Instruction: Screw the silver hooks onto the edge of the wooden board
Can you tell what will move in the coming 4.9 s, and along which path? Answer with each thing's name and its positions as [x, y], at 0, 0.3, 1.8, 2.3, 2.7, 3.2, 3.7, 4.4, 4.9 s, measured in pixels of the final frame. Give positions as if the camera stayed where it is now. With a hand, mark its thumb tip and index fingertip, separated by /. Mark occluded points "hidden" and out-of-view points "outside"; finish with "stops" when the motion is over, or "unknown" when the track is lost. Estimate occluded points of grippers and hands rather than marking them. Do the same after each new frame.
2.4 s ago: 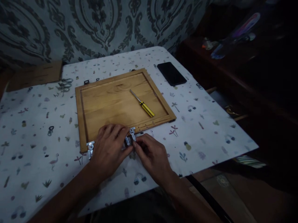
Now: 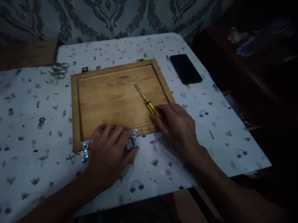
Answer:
yellow and black screwdriver: [149, 105] [150, 105] [135, 125] [169, 111] [173, 109] [183, 122] [176, 127] [173, 127] [173, 130]
right hand: [155, 113]/[154, 110] [157, 113]/[154, 108] [153, 112]/[148, 118] [194, 94]/[183, 105] [181, 104]/[186, 105] [193, 116]/[189, 112] [176, 126]/[180, 120] [173, 126]/[174, 121] [164, 131]/[171, 123]

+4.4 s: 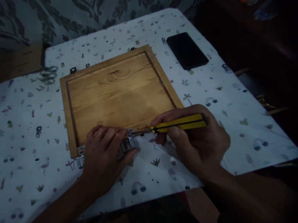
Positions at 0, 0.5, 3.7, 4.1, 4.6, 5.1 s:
yellow and black screwdriver: [167, 127] [167, 130] [165, 136] [160, 137] [162, 141] [166, 143]
left hand: [132, 143]/[127, 133] [132, 144]/[127, 132] [130, 143]/[126, 133] [130, 143]/[127, 133] [134, 149]/[123, 126] [101, 138]/[108, 129]
right hand: [165, 127]/[165, 120] [156, 132]/[162, 123] [160, 137]/[161, 135] [158, 138]/[156, 139] [154, 144]/[153, 139] [154, 149]/[159, 140]

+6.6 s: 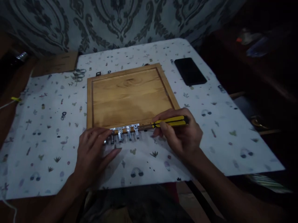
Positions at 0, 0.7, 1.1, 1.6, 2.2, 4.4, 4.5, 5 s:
yellow and black screwdriver: [163, 123] [163, 125] [163, 125] [163, 125] [163, 126] [165, 125] [160, 124] [157, 125]
left hand: [119, 145]/[113, 131] [138, 138]/[134, 127] [139, 136]/[134, 127] [140, 140]/[129, 123] [138, 138]/[130, 125] [138, 149]/[132, 159] [138, 150]/[132, 160] [116, 162]/[108, 174]
right hand: [158, 123]/[161, 121] [158, 124]/[162, 121] [159, 123]/[161, 121] [159, 123]/[162, 122] [160, 126]/[163, 124] [162, 124]/[162, 122] [163, 122]/[163, 121] [152, 121]/[154, 120]

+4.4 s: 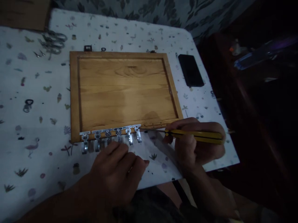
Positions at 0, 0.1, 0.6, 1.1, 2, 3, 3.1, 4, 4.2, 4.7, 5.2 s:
yellow and black screwdriver: [181, 133] [180, 134] [177, 137] [171, 131] [176, 138] [182, 143] [180, 138] [179, 138] [177, 138] [174, 137] [172, 138]
left hand: [145, 159]/[136, 171] [146, 161]/[138, 173] [120, 182]/[110, 199] [18, 132]/[30, 122] [43, 67]/[33, 55] [27, 60]/[37, 62] [27, 60]/[36, 62] [130, 124]/[128, 126] [131, 124]/[132, 127] [133, 127]/[131, 130] [133, 128]/[132, 128]
right hand: [177, 132]/[177, 130] [184, 133]/[186, 132] [173, 132]/[172, 129] [168, 128]/[165, 124] [175, 138]/[166, 130] [181, 141]/[173, 134] [178, 137]/[170, 133] [179, 136]/[175, 130] [178, 136]/[176, 129] [176, 134]/[177, 129] [175, 135]/[175, 130]

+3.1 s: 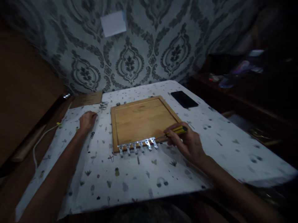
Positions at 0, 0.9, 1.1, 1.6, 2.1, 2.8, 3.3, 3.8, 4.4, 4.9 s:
left hand: [96, 115]/[97, 115] [148, 137]/[147, 139] [149, 138]/[150, 141] [151, 141]/[151, 144] [152, 142]/[151, 143] [153, 141]/[154, 142] [152, 142]/[155, 143] [150, 138]/[154, 141] [149, 141]/[155, 142] [144, 140]/[155, 144]

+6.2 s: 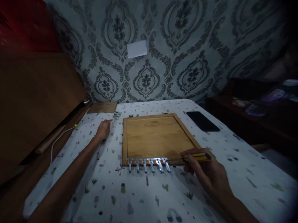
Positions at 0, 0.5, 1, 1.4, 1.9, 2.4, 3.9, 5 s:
small metal screw: hidden hidden hidden hidden [145, 142] [163, 157] [167, 158] hidden
left hand: [110, 124]/[113, 121] [113, 123]/[111, 119] [114, 123]/[112, 119] [111, 123]/[111, 123] [144, 142]/[141, 142] [161, 157]/[162, 159] [164, 157]/[164, 160] [159, 156]/[167, 161]
right hand: [187, 154]/[184, 154] [185, 156]/[184, 155] [187, 156]/[185, 156] [187, 156]/[186, 157] [187, 156]/[186, 156] [188, 156]/[187, 156] [189, 159]/[187, 158] [189, 160]/[187, 158]

